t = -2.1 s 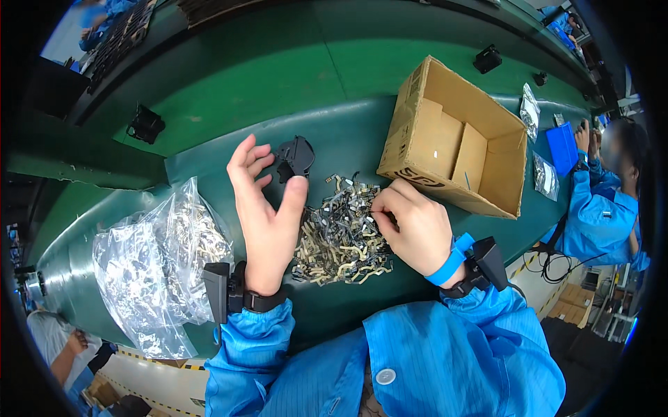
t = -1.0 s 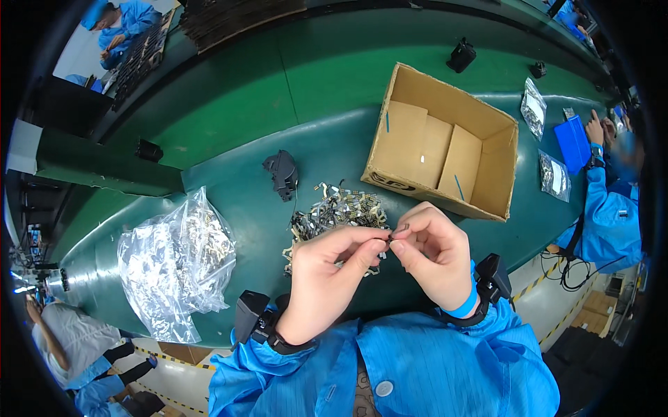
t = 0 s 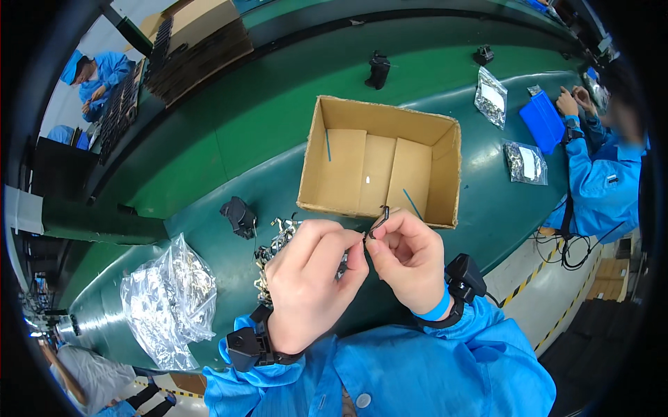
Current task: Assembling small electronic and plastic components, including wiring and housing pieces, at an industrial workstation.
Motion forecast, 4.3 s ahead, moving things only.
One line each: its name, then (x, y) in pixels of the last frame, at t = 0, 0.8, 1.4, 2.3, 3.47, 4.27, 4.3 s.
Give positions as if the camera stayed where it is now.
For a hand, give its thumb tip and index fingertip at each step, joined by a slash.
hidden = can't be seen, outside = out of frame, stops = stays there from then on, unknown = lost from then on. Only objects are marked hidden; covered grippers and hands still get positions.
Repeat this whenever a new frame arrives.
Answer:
black plastic housing: (239, 216) (239, 216) (239, 216) (247, 232) (283, 195) (297, 197) (298, 197)
thin flex ribbon cable: (377, 222) (372, 209) (287, 175) (192, 139) (229, 181) (256, 189) (257, 189)
left hand: (352, 247)/(352, 239) (336, 261)/(356, 247) (206, 239)/(196, 240) (227, 210)/(187, 155) (269, 223)/(224, 193) (188, 248)/(252, 220) (189, 247)/(252, 220)
right hand: (369, 245)/(372, 235) (381, 232)/(377, 238) (275, 256)/(274, 241) (245, 218)/(229, 187) (287, 227)/(289, 172) (279, 240)/(310, 170) (279, 240)/(310, 171)

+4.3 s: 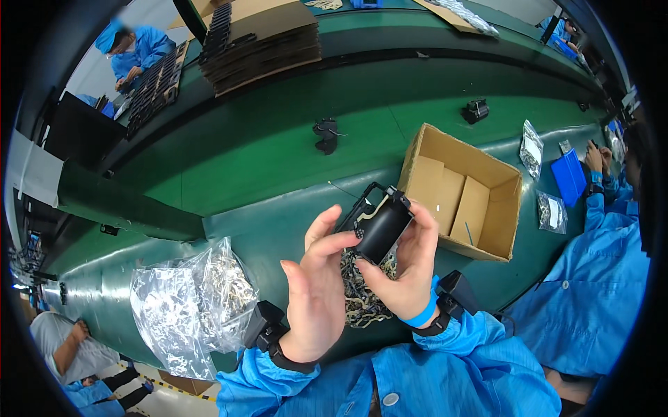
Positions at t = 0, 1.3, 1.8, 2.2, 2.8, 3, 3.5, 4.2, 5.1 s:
black plastic housing: (380, 223) (360, 241) (360, 247) (363, 243) (354, 268) (354, 275) (363, 271) (349, 272) (352, 258)
thin flex ribbon cable: (369, 213) (345, 219) (364, 215) (367, 220) (341, 241) (343, 245) (352, 248) (368, 270) (369, 269)
left hand: (276, 264)/(353, 243) (281, 261)/(326, 238) (319, 263)/(351, 242) (342, 267)/(354, 247) (333, 251)/(333, 261) (337, 253)/(336, 261) (351, 264)/(344, 264) (347, 270)/(333, 267) (342, 268)/(332, 263)
right hand: (357, 262)/(406, 201) (365, 272)/(385, 208) (363, 290)/(378, 212) (369, 279)/(378, 214) (363, 300)/(356, 239) (365, 313)/(358, 241) (388, 274)/(369, 249) (368, 289)/(359, 257) (363, 286)/(368, 255)

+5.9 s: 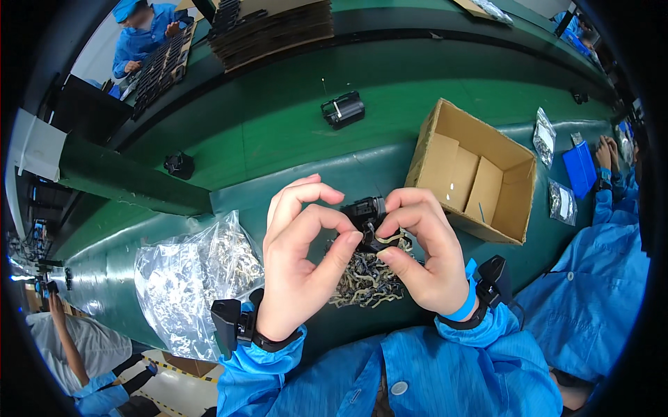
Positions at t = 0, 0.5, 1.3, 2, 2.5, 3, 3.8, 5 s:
black plastic housing: (365, 222) (358, 228) (354, 244) (213, 171) (224, 141) (222, 142) (184, 169) (184, 169)
black plastic housing: (342, 108) (342, 108) (342, 108) (342, 108) (289, 111) (296, 161) (359, 220) (321, 246)
thin flex ribbon cable: (386, 239) (369, 238) (353, 246) hidden hidden hidden hidden hidden
left hand: (349, 237)/(341, 233) (347, 242)/(350, 230) (338, 253)/(339, 237) (221, 161)/(217, 159) (227, 134)/(226, 137) (228, 140)/(222, 136) (326, 204)/(326, 168) (294, 244)/(285, 235)
right hand: (382, 254)/(385, 232) (379, 262)/(381, 242) (369, 265)/(371, 207) (288, 142)/(293, 116) (302, 120)/(308, 102) (326, 161)/(317, 143) (388, 220)/(374, 193) (372, 245)/(355, 247)

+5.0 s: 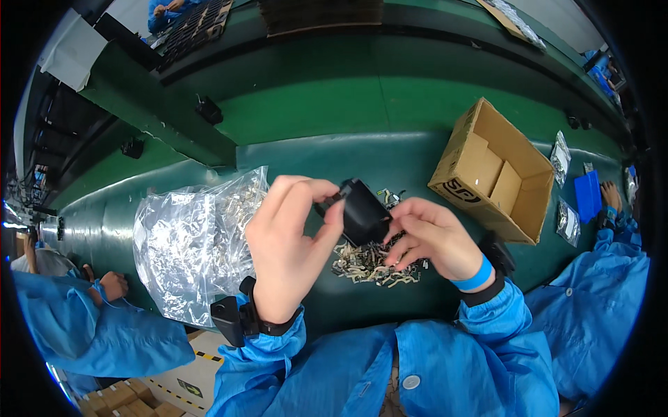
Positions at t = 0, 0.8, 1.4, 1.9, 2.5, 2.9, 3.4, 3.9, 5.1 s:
black plastic housing: (358, 212) (328, 187) stops
thin flex ribbon cable: hidden hidden (412, 225) (418, 230) (431, 233) (439, 226) (458, 234) (475, 237) (483, 231)
left hand: (332, 204)/(328, 191) (311, 183)/(295, 173) (349, 204)/(355, 196) (399, 245)/(401, 228) (393, 220)/(396, 221) (395, 227)/(404, 217) (417, 245)/(434, 231) (443, 235)/(449, 223) (470, 232)/(476, 224)
right hand: (404, 220)/(385, 221) (380, 262)/(379, 244) (422, 230)/(422, 226) (429, 222)/(425, 223) (437, 234)/(433, 234) (423, 253)/(425, 243) (442, 238)/(443, 232) (457, 236)/(459, 230) (482, 238)/(494, 233)

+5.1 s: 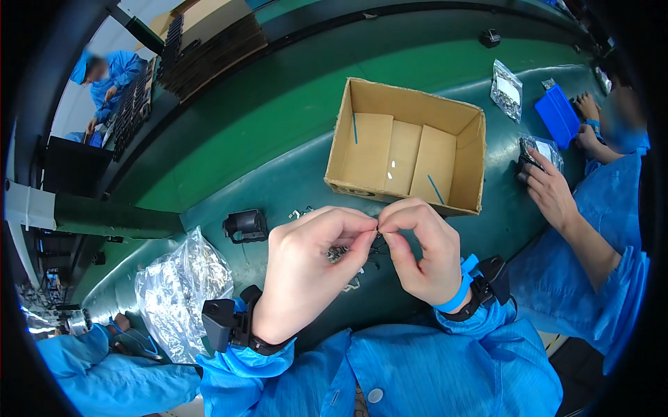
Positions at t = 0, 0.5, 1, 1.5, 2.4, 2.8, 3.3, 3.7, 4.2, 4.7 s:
black plastic housing: (245, 226) (245, 226) (245, 226) (245, 226) (245, 226) (245, 226) (248, 229) (242, 228) (279, 237) (284, 236)
thin flex ribbon cable: (380, 228) (412, 214) (427, 207) (416, 206) (285, 296) (235, 277) (197, 259) (194, 239) (254, 230) (267, 224)
left hand: (365, 235)/(366, 225) (357, 176)/(361, 170) (349, 142)/(347, 139) (356, 174)/(366, 168) (285, 322)/(268, 312) (203, 293)/(198, 292) (184, 274)/(190, 266) (184, 280)/(191, 258) (227, 278)/(249, 245) (239, 276)/(263, 239)
right hand: (387, 234)/(390, 228) (394, 219)/(396, 213) (411, 206)/(406, 205) (404, 209)/(392, 211) (278, 311)/(282, 320) (274, 224)/(226, 208) (279, 222)/(233, 215) (263, 249)/(238, 200) (288, 269)/(285, 203) (287, 270)/(296, 204)

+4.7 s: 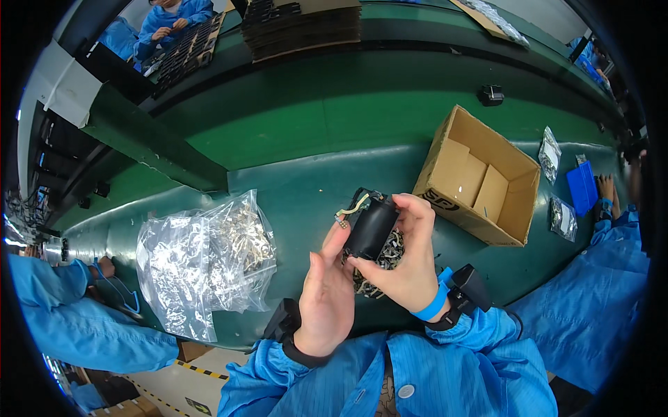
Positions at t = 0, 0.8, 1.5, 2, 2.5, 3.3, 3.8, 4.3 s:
black plastic housing: (369, 224) (370, 223) (372, 226) (363, 237) (352, 255) (357, 247) (359, 244) (349, 256)
thin flex ribbon cable: (353, 208) (357, 214) (356, 215) (346, 224) (340, 230) (355, 225) (360, 223) (357, 235)
left hand: (305, 255)/(341, 223) (313, 265)/(356, 236) (316, 268)/(350, 232) (298, 264)/(336, 240) (302, 258)/(334, 246) (327, 276)/(349, 249) (320, 290)/(354, 251) (335, 260)/(333, 254)
right hand: (354, 259)/(394, 197) (360, 256)/(394, 196) (361, 258)/(394, 198) (361, 270)/(379, 208) (353, 290)/(365, 223) (363, 281)/(370, 222) (370, 276)/(373, 222) (355, 286)/(354, 241)

